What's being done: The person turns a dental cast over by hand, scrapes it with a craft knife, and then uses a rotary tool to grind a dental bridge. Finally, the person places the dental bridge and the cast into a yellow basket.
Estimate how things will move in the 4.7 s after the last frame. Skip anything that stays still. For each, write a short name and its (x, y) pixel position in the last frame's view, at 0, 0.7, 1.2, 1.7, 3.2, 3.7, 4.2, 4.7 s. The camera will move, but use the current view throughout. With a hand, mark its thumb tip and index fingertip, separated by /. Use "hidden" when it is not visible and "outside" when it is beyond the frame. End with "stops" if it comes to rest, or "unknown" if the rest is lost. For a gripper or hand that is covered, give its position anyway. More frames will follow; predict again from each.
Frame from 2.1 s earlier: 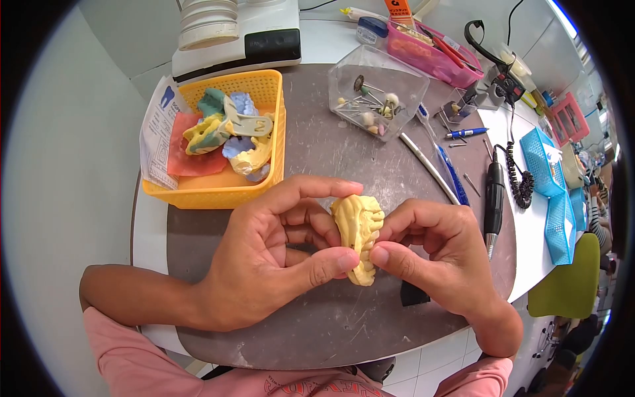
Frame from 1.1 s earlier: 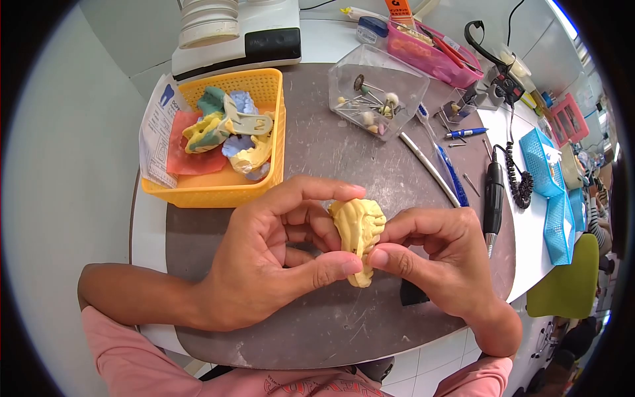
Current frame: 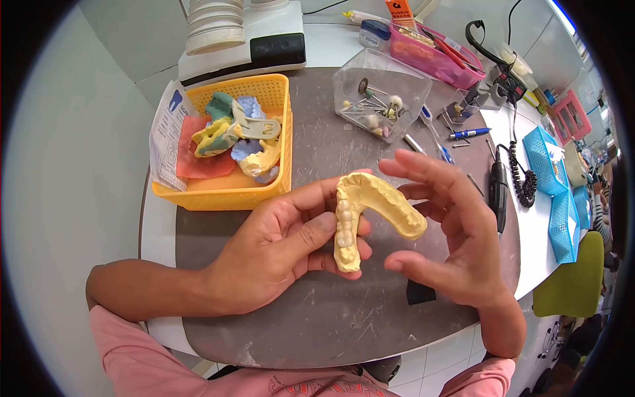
yellow dental cast: (371, 197) (371, 227) (372, 227) (377, 215) (399, 217) stops
tooth-colored dental bridge: (343, 223) (351, 238) (352, 238) (346, 243) (367, 274) (367, 274) (367, 289) (369, 295)
black rotary handpiece: (497, 194) (497, 194) (497, 194) (497, 194) (538, 207) (464, 353) (412, 378) (409, 380)
left hand: (336, 209)/(358, 177) (348, 215)/(373, 218) (353, 221)/(376, 222) (351, 232)/(369, 202) (369, 270)/(371, 248) (366, 269)/(373, 249) (370, 283)/(377, 264) (373, 289)/(380, 272)
right hand: (392, 256)/(402, 154) (398, 238)/(391, 194) (401, 240)/(394, 198) (416, 239)/(405, 206) (537, 220)/(525, 231) (413, 347)/(442, 311) (366, 353)/(411, 343) (361, 355)/(403, 341)

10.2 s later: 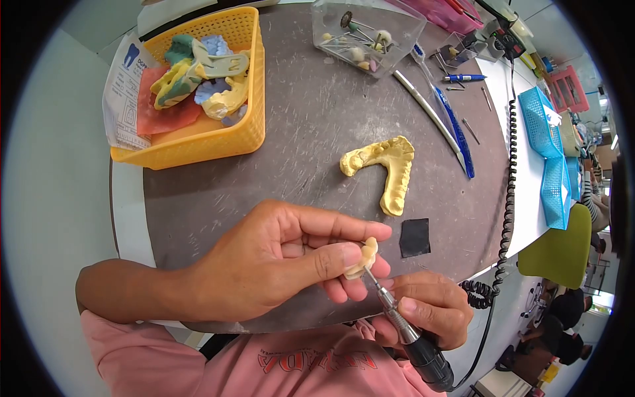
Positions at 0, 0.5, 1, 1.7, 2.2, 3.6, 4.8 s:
tooth-colored dental bridge: hidden hidden (365, 259) (367, 259) hidden (369, 270) (341, 189)
black rotary handpiece: (415, 341) (416, 338) (415, 340) (425, 339) (422, 338) (453, 282) (496, 154)
right hand: (359, 314)/(401, 299) (361, 315)/(402, 298) (358, 316)/(400, 301) (370, 321)/(413, 296) (368, 321)/(409, 298) (372, 263)/(417, 206) (489, 157)/(505, 160)

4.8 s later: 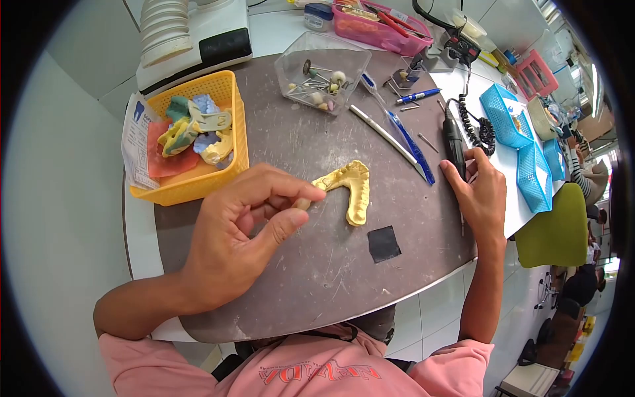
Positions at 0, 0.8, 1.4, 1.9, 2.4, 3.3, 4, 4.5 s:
yellow dental cast: (353, 179) (353, 179) (353, 179) (355, 184) (351, 199) (357, 193) stops
tooth-colored dental bridge: (302, 204) (339, 178) (335, 180) (333, 182) (331, 183) (353, 182) (364, 266) (352, 266)
black rotary handpiece: (454, 157) (455, 161) (455, 161) (455, 161) (455, 161) (455, 161) (453, 155) (492, 156)
left hand: (307, 217)/(312, 191) (339, 183)/(344, 164) (342, 194)/(344, 181) (332, 189)/(333, 171) (330, 186)/(326, 174) (352, 191)/(350, 175) (366, 278)/(373, 248) (349, 257)/(358, 246)
right hand: (447, 161)/(465, 161) (483, 208)/(487, 202) (488, 278)/(484, 274) (440, 239)/(444, 232) (367, 188)/(367, 182) (379, 183)/(385, 173) (457, 175)/(470, 188) (481, 174)/(477, 198)

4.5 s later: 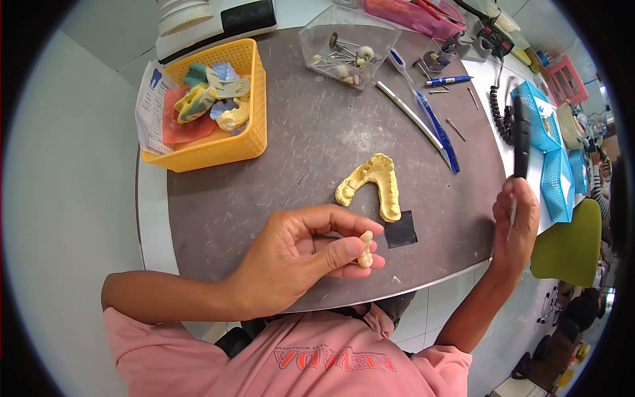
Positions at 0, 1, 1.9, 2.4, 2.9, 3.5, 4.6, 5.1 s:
black rotary handpiece: (520, 154) (434, 317) (423, 315) (424, 318) (440, 312) (435, 310) (427, 315) (425, 313)
left hand: (363, 239)/(374, 228) (360, 250)/(369, 227) (360, 256)/(370, 234) (361, 259)/(375, 236) (373, 258)/(362, 230) (361, 241)/(382, 232) (362, 252)/(373, 231) (363, 255)/(372, 232)
right hand: (508, 170)/(501, 195) (383, 271)/(414, 262) (370, 275)/(403, 268) (368, 281)/(402, 270) (387, 281)/(425, 266) (376, 280)/(412, 262) (375, 282)/(406, 267) (370, 281)/(401, 266)

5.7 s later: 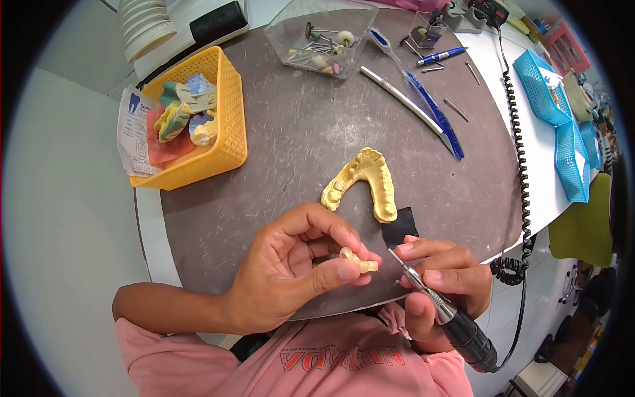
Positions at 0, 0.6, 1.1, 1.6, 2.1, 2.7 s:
yellow dental cast: (366, 169) (366, 169) (366, 169) (366, 169) (366, 170) (180, 86)
tooth-colored dental bridge: (359, 262) (363, 268) (356, 272) (326, 256) (307, 199) hidden
black rotary handpiece: (452, 319) (448, 320) (438, 323) (499, 152) (482, 113) (482, 113)
left hand: (353, 268)/(349, 240) (349, 260)/(360, 239) (342, 260)/(365, 238) (336, 275)/(342, 237) (323, 205)/(323, 174) (157, 151)/(133, 150)
right hand: (391, 299)/(429, 272) (382, 295)/(423, 271) (370, 295)/(402, 272) (487, 175)/(493, 154) (418, 165)/(427, 125) (177, 46)/(184, 34)

